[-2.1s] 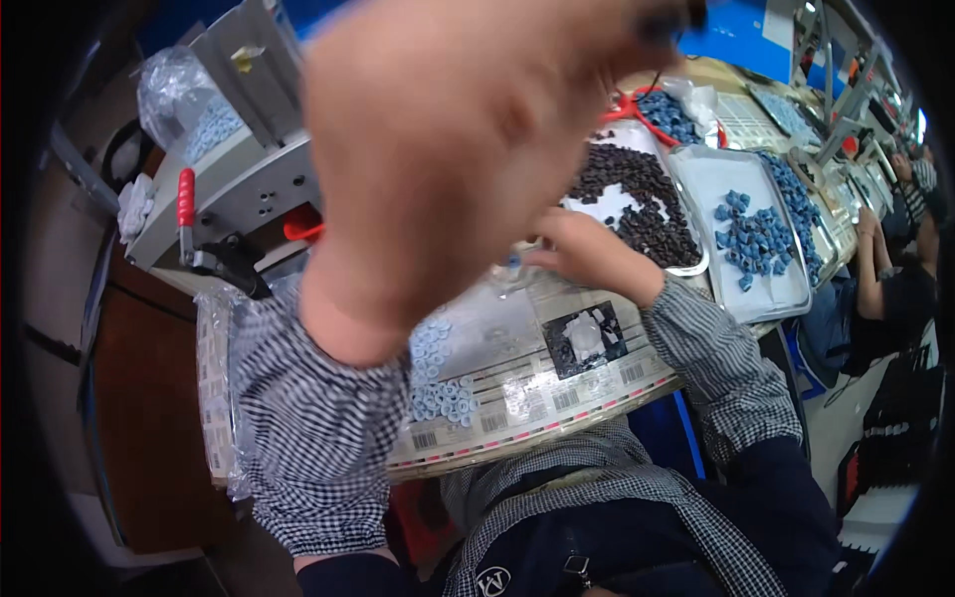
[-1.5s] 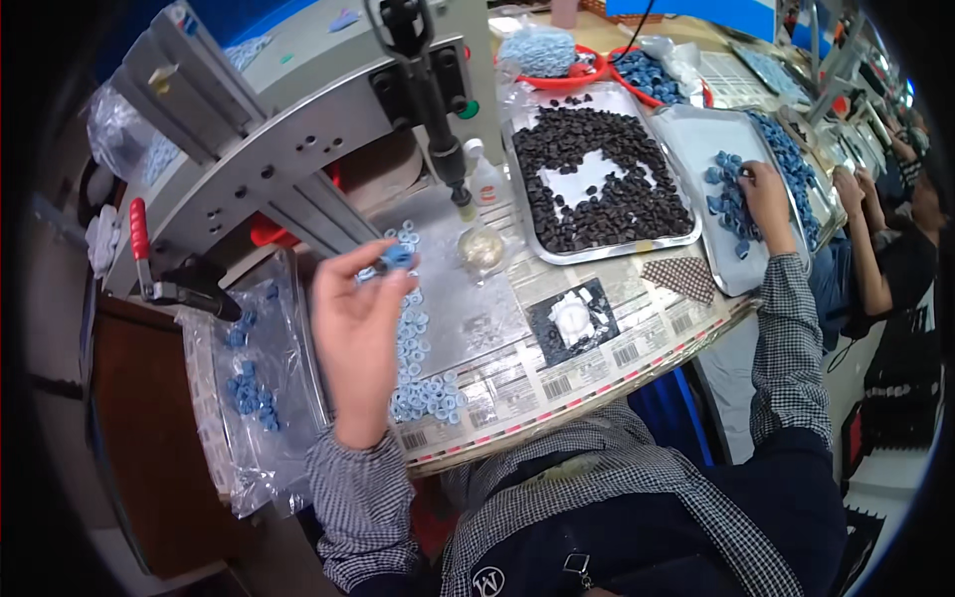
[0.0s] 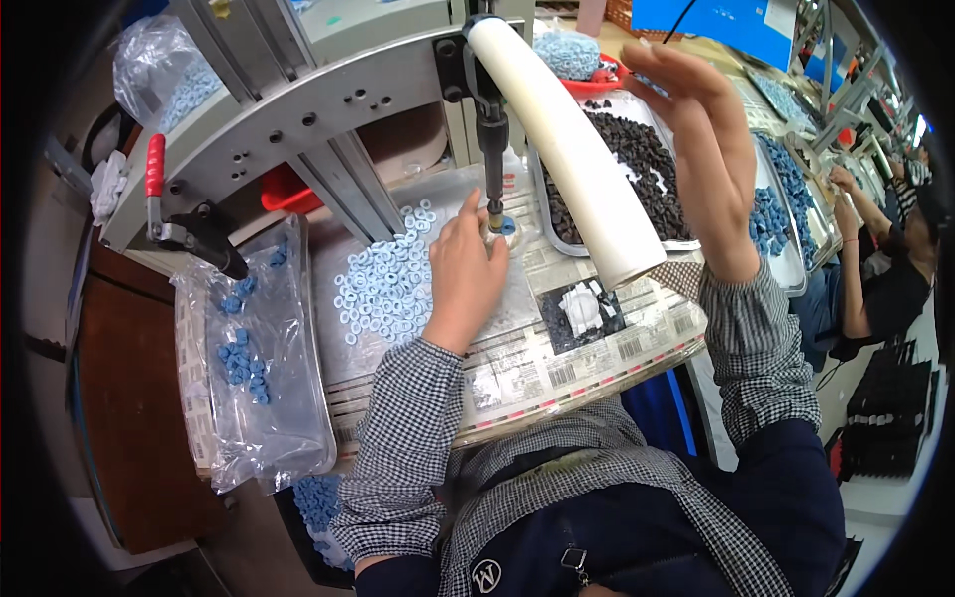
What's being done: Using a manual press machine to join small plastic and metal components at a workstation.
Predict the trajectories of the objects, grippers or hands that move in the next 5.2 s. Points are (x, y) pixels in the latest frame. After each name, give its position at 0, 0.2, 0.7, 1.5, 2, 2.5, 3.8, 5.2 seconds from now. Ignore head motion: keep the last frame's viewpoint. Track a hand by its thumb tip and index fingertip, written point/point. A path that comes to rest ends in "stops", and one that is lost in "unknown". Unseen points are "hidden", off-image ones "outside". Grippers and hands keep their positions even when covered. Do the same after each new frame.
small black plastic piece: hidden hidden hidden (572, 171) (587, 237) (562, 277) (537, 320) (595, 295)
light blue ring: hidden hidden hidden hidden hidden (471, 275) (529, 321) (589, 296)
left hand: (496, 245)/(477, 194) (494, 251)/(476, 203) (430, 292)/(417, 250) (411, 264)/(411, 256) (428, 258)/(429, 260) (462, 279)/(464, 263) (518, 326)/(522, 316) (256, 322)/(260, 299)
right hand: (675, 105)/(653, 50) (617, 164)/(611, 154) (604, 166)/(589, 162) (579, 174)/(569, 162) (590, 250)/(582, 225) (563, 295)/(559, 267) (541, 333)/(533, 308) (600, 305)/(597, 282)

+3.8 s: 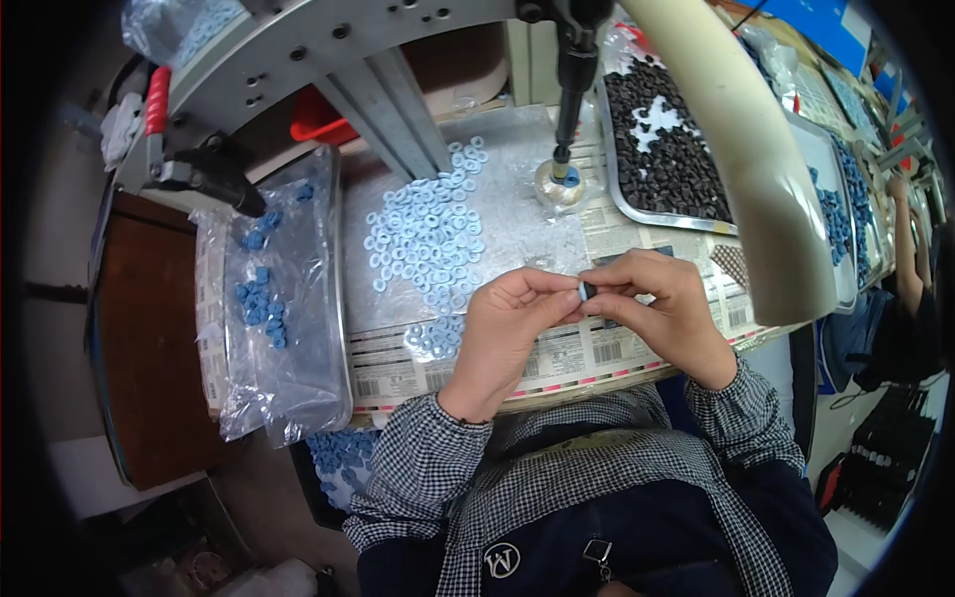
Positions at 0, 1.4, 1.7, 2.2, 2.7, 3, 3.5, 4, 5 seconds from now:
blue and black plastic assembly: (567, 176) (567, 176) (567, 176) (567, 176) (567, 176) (567, 176) (567, 176) (567, 176) (743, 155)
small black plastic piece: (591, 291) (654, 272) (654, 262) (650, 279) (610, 295) (585, 301) (588, 309) (589, 289) (567, 208)
light blue ring: (582, 291) (648, 271) (647, 262) (643, 281) (600, 295) (576, 303) (579, 313) (580, 294) hidden
blue plastic body: hidden (284, 267) (397, 315) (525, 306) (561, 300) (567, 303) (570, 312) (575, 296) outside
left hand: (569, 295)/(576, 284) (274, 267)/(280, 241) (369, 317)/(380, 282) (524, 327)/(522, 286) (562, 321)/(560, 278) (566, 324)/(567, 276) (565, 332)/(566, 280) (576, 314)/(580, 251) outside
right hand: (594, 307)/(589, 277) (659, 284)/(659, 257) (655, 277)/(657, 249) (655, 289)/(655, 272) (615, 308)/(609, 277) (601, 313)/(595, 284) (602, 321)/(595, 290) (629, 322)/(610, 266) (737, 163)/(741, 147)

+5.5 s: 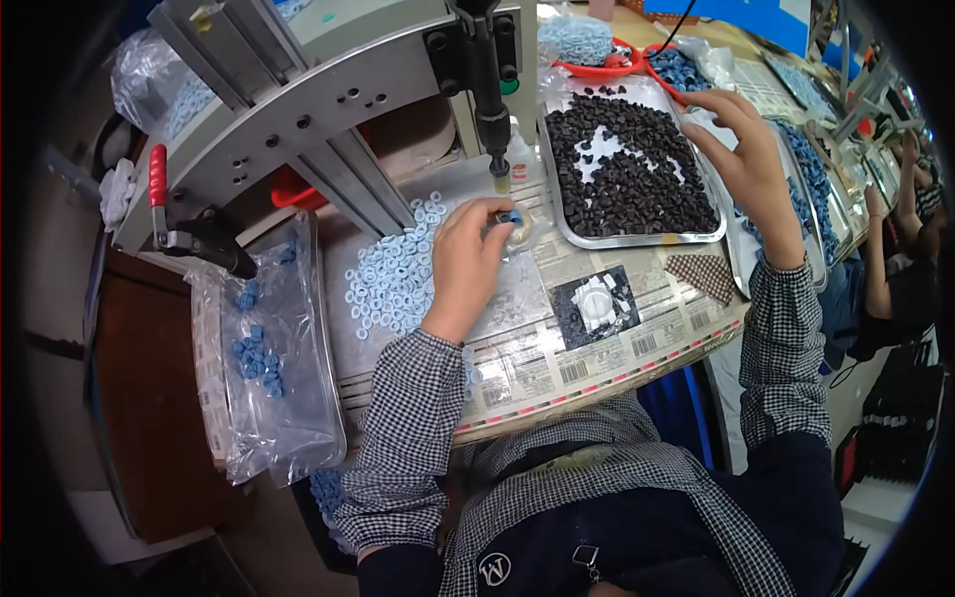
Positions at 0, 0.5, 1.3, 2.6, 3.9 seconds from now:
small black plastic piece: hidden hidden hidden (615, 259) (546, 320)
light blue ring: hidden hidden hidden (455, 294) (538, 321)
left hand: (507, 227)/(505, 208) (517, 224)/(512, 193) (450, 215)/(435, 176) (449, 300)/(449, 290) (522, 321)/(534, 307)
right hand: (692, 126)/(690, 93) outside (606, 130)/(605, 125) (616, 273)/(609, 246) (564, 328)/(557, 304)

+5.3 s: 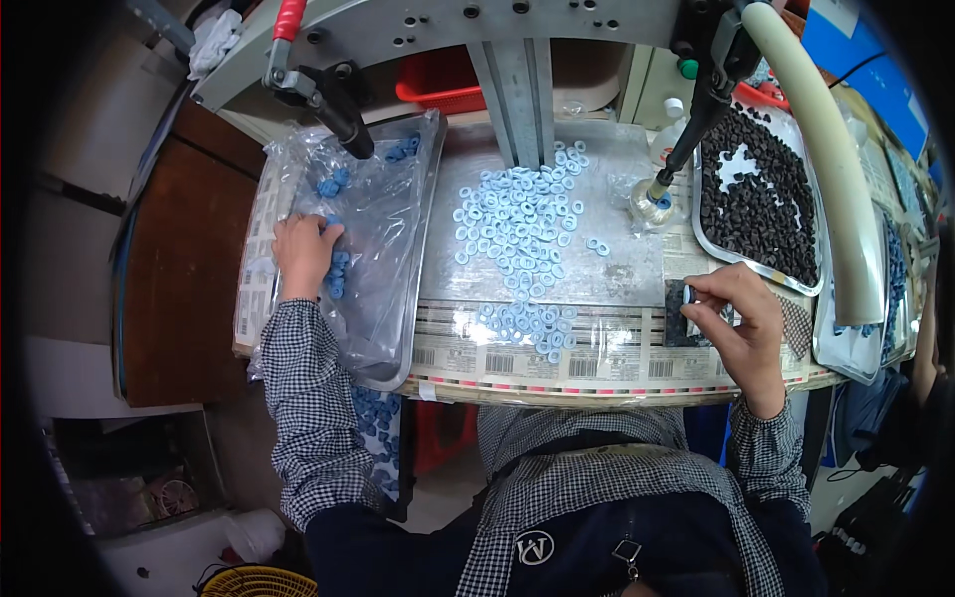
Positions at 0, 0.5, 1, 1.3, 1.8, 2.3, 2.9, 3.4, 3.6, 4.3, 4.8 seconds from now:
cream press lever handle: (833, 149) (833, 149) (833, 149) (833, 149) (833, 149) (833, 149) (775, 159) hidden hidden hidden (757, 0)
blue plastic body: (662, 200) (662, 200) (662, 200) (662, 200) (662, 200) (662, 200) (727, 201) (767, 203) (784, 205) hidden hidden
small black plastic piece: (694, 296) (728, 291) (712, 312) (715, 303) (656, 316) (655, 320) hidden hidden hidden (646, 194) (637, 196)
light blue ring: (686, 296) (722, 290) (706, 312) (710, 301) (648, 315) (649, 318) hidden hidden hidden hidden hidden
blue plastic body: (324, 227) (352, 209) (573, 296) (629, 302) (645, 313) (650, 314) (777, 253) (765, 98) outside (666, 200) (654, 202)
left hand: (331, 226)/(316, 218) (357, 217)/(351, 204) (553, 306)/(558, 270) (620, 320)/(618, 279) (638, 328)/(641, 283) (641, 332)/(649, 284) (751, 255)/(783, 235) unknown
right hand: (687, 309)/(691, 279) (726, 304)/(732, 281) (712, 324)/(717, 307) (716, 318)/(720, 296) (663, 334)/(665, 300) (661, 339)/(666, 309) (769, 225)/(769, 208) (655, 202)/(656, 182) (785, 212)/(792, 195) (828, 120)/(832, 99) outside

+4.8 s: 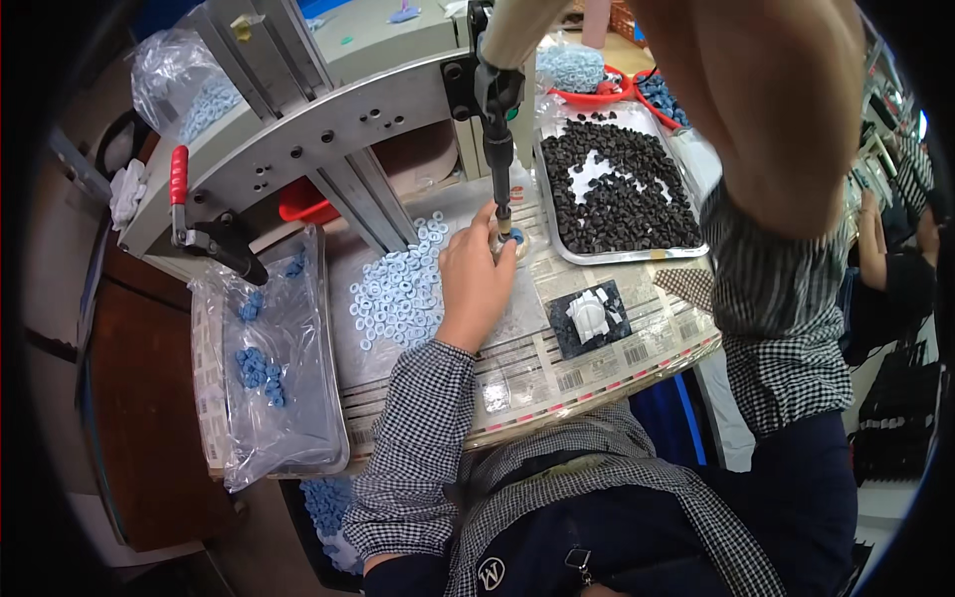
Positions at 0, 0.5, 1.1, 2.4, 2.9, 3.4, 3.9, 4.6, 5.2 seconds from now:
cream press lever handle: (522, 22) (611, 164) stops
small black plastic piece: hidden hidden hidden hidden (610, 255) hidden hidden (527, 312) (530, 314)
light blue ring: (473, 293) (473, 293) (472, 294) hidden (471, 315) (506, 324) (508, 324) (516, 313) (522, 315)
left hand: (511, 245)/(488, 205) (460, 233)/(447, 201) (465, 300)/(467, 283) (455, 286)/(459, 283) (427, 290)/(478, 281) (453, 285)/(527, 281) (452, 279)/(535, 292) (508, 321)/(518, 309) (510, 317)/(520, 311)
right hand: (500, 1)/outside (621, 129)/(605, 111) (618, 194)/(609, 189) (610, 188)/(615, 180) (613, 268)/(605, 245) (540, 333)/(523, 319) (548, 338)/(522, 323) (541, 333)/(529, 307) (545, 318)/(521, 302)

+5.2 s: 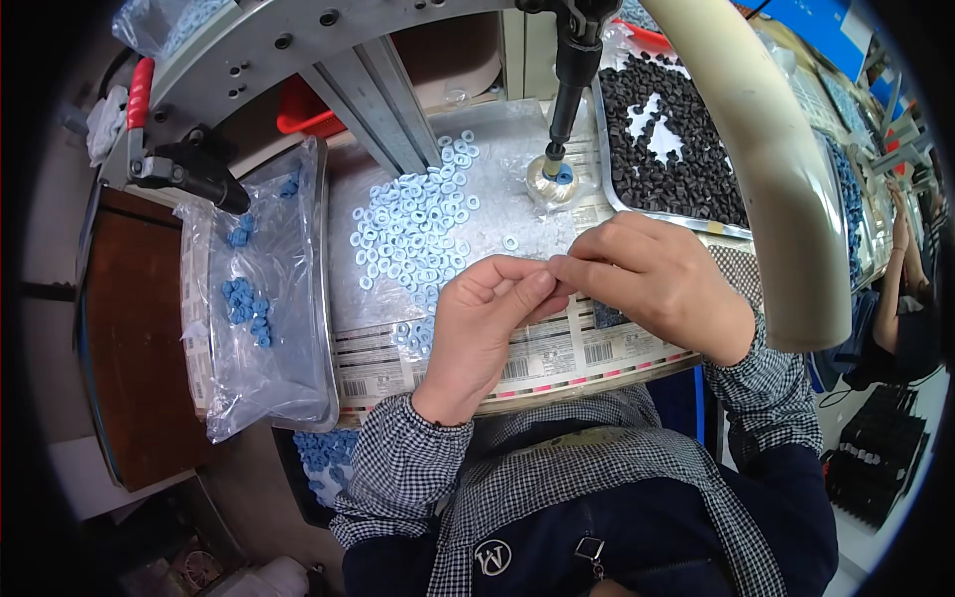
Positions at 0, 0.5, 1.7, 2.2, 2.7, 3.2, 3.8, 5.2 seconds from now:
blue plastic body: (564, 175) (564, 175) (564, 175) (564, 175) (564, 175) (564, 175) (564, 175) (749, 151)
small black plastic piece: (567, 277) (571, 280) (660, 246) (645, 276) (641, 277) (587, 293) (578, 296) hidden
light blue ring: (557, 278) (563, 281) (653, 245) (639, 276) (634, 279) (578, 292) (569, 297) hidden
blue plastic body: hidden hidden (253, 292) (402, 312) (537, 309) (557, 301) (558, 301) outside
left hand: (540, 277)/(552, 269) (543, 289)/(550, 275) (258, 291)/(253, 270) (370, 317)/(389, 288) (547, 333)/(537, 279) (568, 324)/(560, 282) (569, 319)/(551, 272) unknown
right hand: (583, 285)/(559, 264) (578, 300)/(559, 265) (659, 264)/(658, 234) (650, 290)/(652, 271) (646, 290)/(645, 272) (595, 308)/(593, 274) (582, 315)/(582, 281) (746, 160)/(751, 144)

